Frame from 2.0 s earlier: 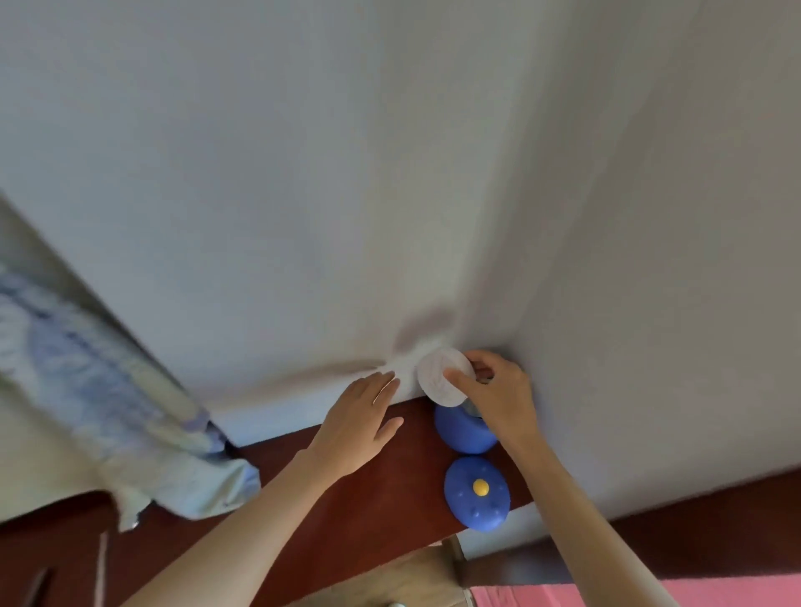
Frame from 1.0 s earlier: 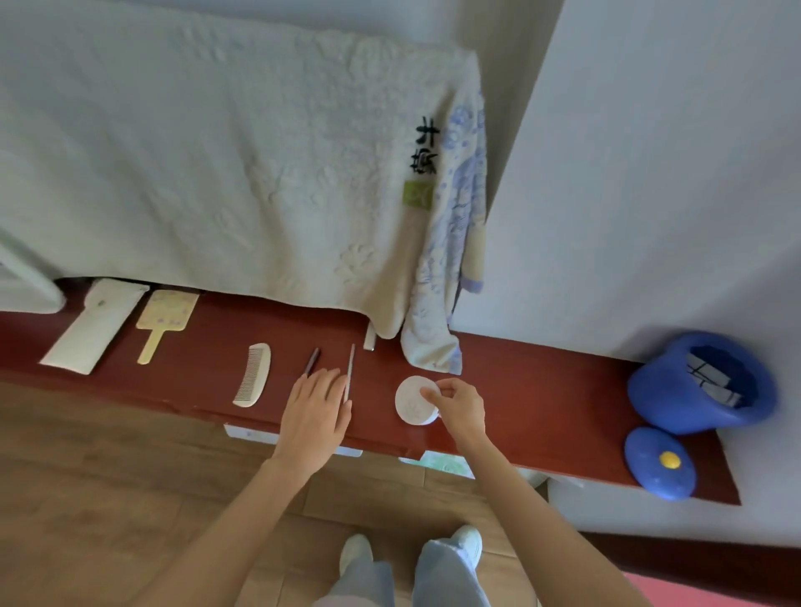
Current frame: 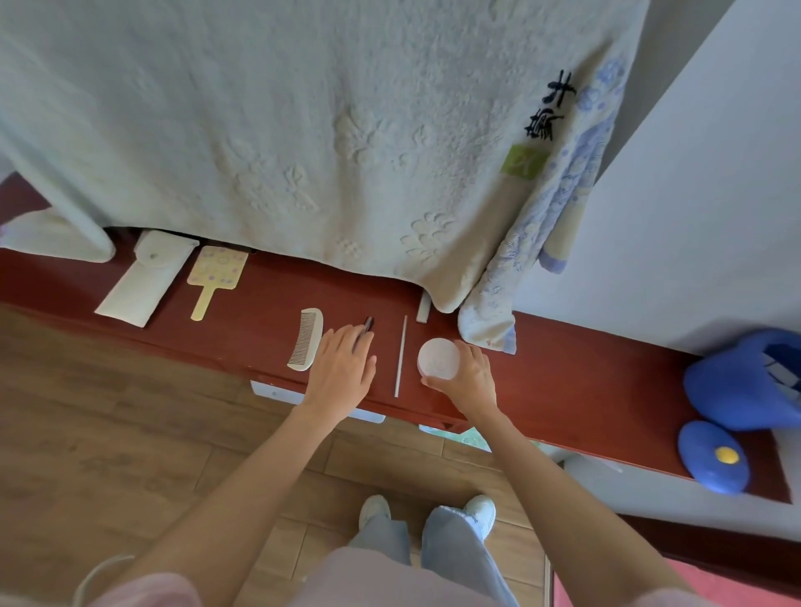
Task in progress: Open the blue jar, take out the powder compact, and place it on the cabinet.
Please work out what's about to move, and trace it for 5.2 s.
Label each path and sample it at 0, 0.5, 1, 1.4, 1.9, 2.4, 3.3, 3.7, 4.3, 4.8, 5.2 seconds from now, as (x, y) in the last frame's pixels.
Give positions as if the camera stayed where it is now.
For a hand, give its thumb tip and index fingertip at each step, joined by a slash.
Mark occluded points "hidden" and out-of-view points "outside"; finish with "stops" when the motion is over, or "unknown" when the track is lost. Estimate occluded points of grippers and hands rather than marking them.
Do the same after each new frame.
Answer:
blue jar lid with yellow knob: (715, 457) (715, 457) (715, 457) (715, 457) (723, 455) outside outside (796, 369) stops
left hand: (368, 357)/(365, 336) (463, 375)/(466, 352) (605, 405)/(610, 385) (683, 401)/(675, 381) (732, 392)/(711, 358) (762, 393)/(755, 338) (783, 391)/(748, 342) (787, 391)/(750, 341) (788, 390)/(750, 339) (712, 370)/(713, 351) (575, 369)/(576, 345)
right hand: (423, 378)/(455, 343) (568, 386)/(566, 375) (713, 455)/(707, 443) (738, 465)/(732, 456) (731, 467)/(731, 457) outside outside outside outside outside (667, 374)/(656, 366)

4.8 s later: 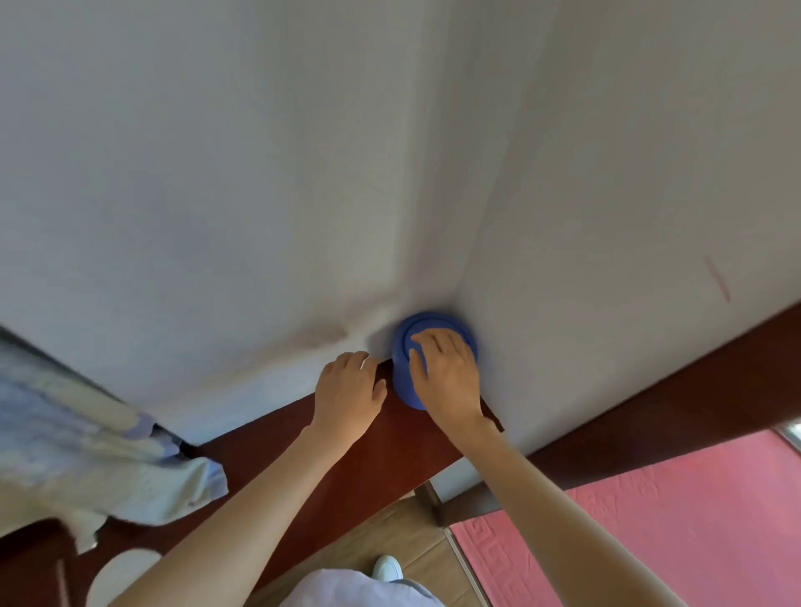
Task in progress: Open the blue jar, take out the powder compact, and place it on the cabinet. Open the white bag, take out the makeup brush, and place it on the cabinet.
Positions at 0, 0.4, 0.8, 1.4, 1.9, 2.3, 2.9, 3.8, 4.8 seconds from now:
left hand: (376, 393)/(369, 375) (271, 480)/(260, 455) (173, 604)/(151, 588) outside outside outside outside outside unknown
right hand: (416, 351)/(418, 344) (338, 430)/(337, 419) (252, 519)/(251, 505) outside outside outside outside outside unknown

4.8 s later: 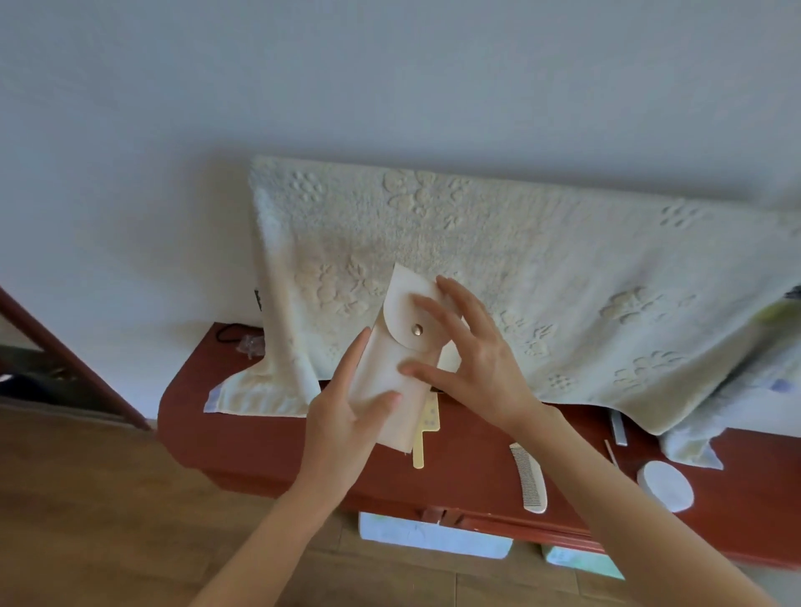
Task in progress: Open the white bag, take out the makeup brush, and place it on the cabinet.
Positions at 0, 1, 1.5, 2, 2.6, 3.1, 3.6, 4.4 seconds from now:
white snap-flap brush pouch: (400, 359) (421, 379) (442, 396) (440, 403) (437, 418) (431, 428) (428, 434) (368, 423)
makeup brush in clear sleeve: hidden hidden hidden hidden hidden (471, 361) (532, 317) (461, 468)
left hand: (397, 391)/(368, 330) (416, 394)/(414, 337) (425, 419)/(433, 363) (430, 424)/(426, 365) (424, 439)/(422, 380) (416, 454)/(414, 397) (410, 457)/(412, 401) (358, 449)/(347, 396)
right hand: (404, 362)/(419, 297) (475, 311)/(464, 309) (531, 289)/(531, 292) (490, 341)/(489, 323) (482, 339)/(483, 343) (472, 332)/(495, 306) (554, 283)/(578, 260) (466, 436)/(462, 418)

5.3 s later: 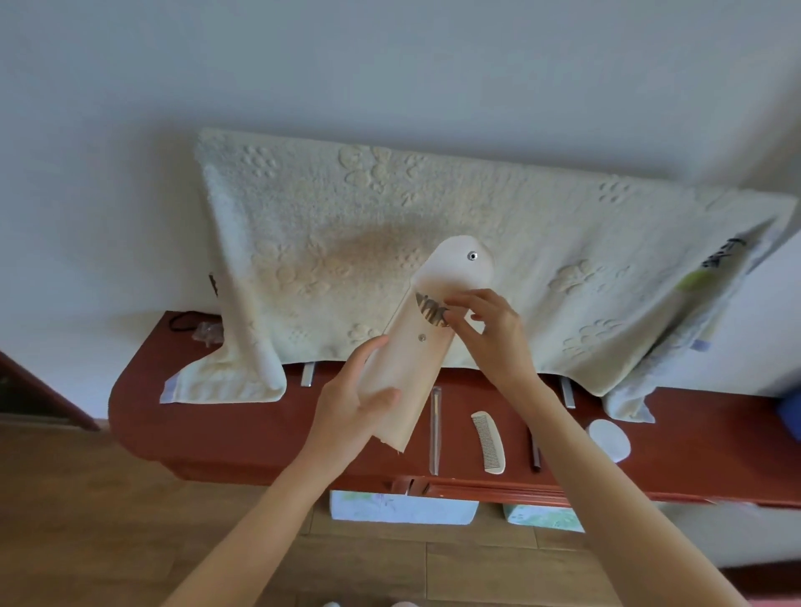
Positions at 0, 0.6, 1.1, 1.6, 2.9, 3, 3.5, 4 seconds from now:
white snap-flap brush pouch: (405, 365) (399, 372) (411, 385) (410, 389) (337, 415) (341, 415) (368, 383) (427, 352)
second makeup brush in clear sleeve: hidden hidden (454, 322) (446, 316) (445, 424) stops
left hand: (395, 391)/(390, 340) (386, 396)/(381, 347) (400, 408)/(396, 360) (399, 412)/(395, 363) (326, 440)/(313, 393) (330, 438)/(317, 392) (357, 406)/(346, 359) (410, 375)/(413, 324)
right hand: (448, 314)/(447, 300) (441, 317)/(443, 316) (461, 304)/(466, 310) (430, 322)/(445, 298) (449, 408)/(451, 390) (445, 410)/(449, 392) (461, 349)/(468, 336) (507, 241)/(507, 230)

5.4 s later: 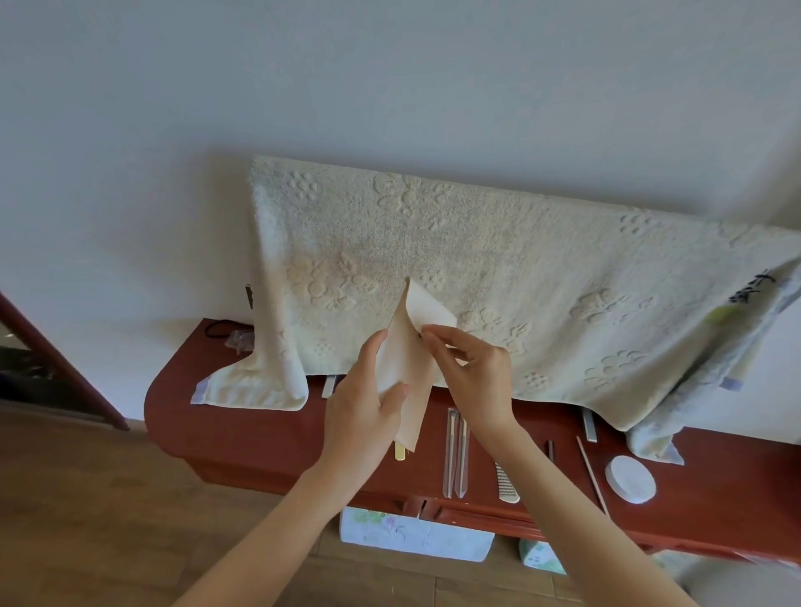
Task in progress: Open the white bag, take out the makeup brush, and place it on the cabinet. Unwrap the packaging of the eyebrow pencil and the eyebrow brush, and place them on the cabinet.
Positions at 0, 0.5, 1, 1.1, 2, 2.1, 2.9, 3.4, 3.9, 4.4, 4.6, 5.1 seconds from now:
white snap-flap brush pouch: (408, 365) (422, 363) (419, 392) (417, 398) (388, 455) (387, 471) (346, 436) (344, 428) (350, 423) stops
yellow hand mirror: (400, 452) (400, 452) (400, 452) (400, 452) (400, 452) (400, 452) (400, 452) (400, 452) (380, 383) (393, 407) (398, 412) (405, 423)
left hand: (404, 382)/(389, 329) (414, 392)/(392, 334) (412, 353)/(407, 313) (409, 360)/(406, 322) (389, 429)/(381, 383) (387, 454)/(378, 404) (344, 429)/(337, 392) (339, 423)/(337, 391) (346, 452)/(348, 407) (352, 450)/(353, 404) (353, 449)/(354, 405) (374, 450)/(378, 427)
right hand: (432, 336)/(426, 326) (435, 330)/(442, 304) (422, 359)/(428, 323) (420, 367)/(427, 331) (386, 434)/(399, 398) (390, 454)/(400, 415) (347, 424)/(360, 397) (351, 422)/(363, 397) (397, 435)/(401, 410) (398, 453)/(405, 434) (399, 454)/(406, 436) (432, 456)/(435, 450)

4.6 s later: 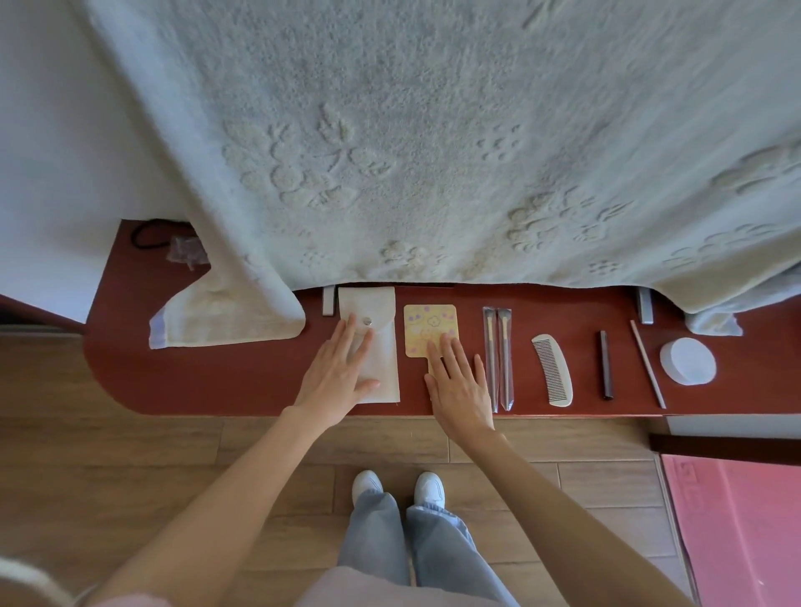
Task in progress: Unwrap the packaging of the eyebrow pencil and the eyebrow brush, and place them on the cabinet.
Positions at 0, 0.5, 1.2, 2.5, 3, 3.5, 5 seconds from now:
dark eyebrow pencil: (605, 364) (605, 364) (605, 364) (698, 315) (766, 318) (650, 317) (584, 358)
dark eyebrow pencil cap: hidden hidden hidden hidden outside outside (649, 358)
left hand: (378, 377)/(369, 324) (404, 377)/(404, 349) (572, 376)/(570, 355) (704, 338)/(725, 318) outside (673, 350)/(699, 329) (608, 376)/(592, 354)
right hand: (432, 373)/(435, 347) (477, 378)/(476, 364) (658, 384)/(653, 374) (776, 329)/(768, 297) outside outside (651, 362)/(649, 357)

